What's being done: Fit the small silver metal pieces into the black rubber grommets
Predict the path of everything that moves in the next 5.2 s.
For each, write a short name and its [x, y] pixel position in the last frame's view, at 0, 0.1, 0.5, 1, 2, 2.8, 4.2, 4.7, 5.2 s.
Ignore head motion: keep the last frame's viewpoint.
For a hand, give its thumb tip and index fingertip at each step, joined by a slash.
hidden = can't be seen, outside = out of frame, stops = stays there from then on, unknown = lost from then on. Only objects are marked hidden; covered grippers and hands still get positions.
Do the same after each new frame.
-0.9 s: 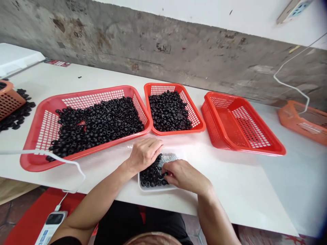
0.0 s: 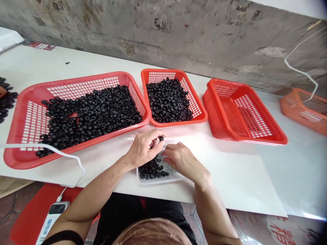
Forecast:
black rubber grommet: [161, 138] [161, 139] hidden hidden [162, 138] [166, 144] hidden hidden hidden
left hand: [162, 141]/[166, 138] [161, 142]/[167, 140] [160, 139]/[167, 140] [162, 140]/[165, 139] [162, 141]/[167, 136] [166, 147]/[173, 137] [166, 141]/[167, 139] [168, 144]/[168, 139] [167, 143]/[169, 141]
right hand: [165, 156]/[164, 158] [165, 156]/[164, 158] [165, 155]/[165, 158] [170, 146]/[166, 147] [180, 135]/[175, 133] [170, 144]/[170, 137] [162, 160]/[163, 164] [172, 147]/[170, 143] [170, 145]/[166, 139]

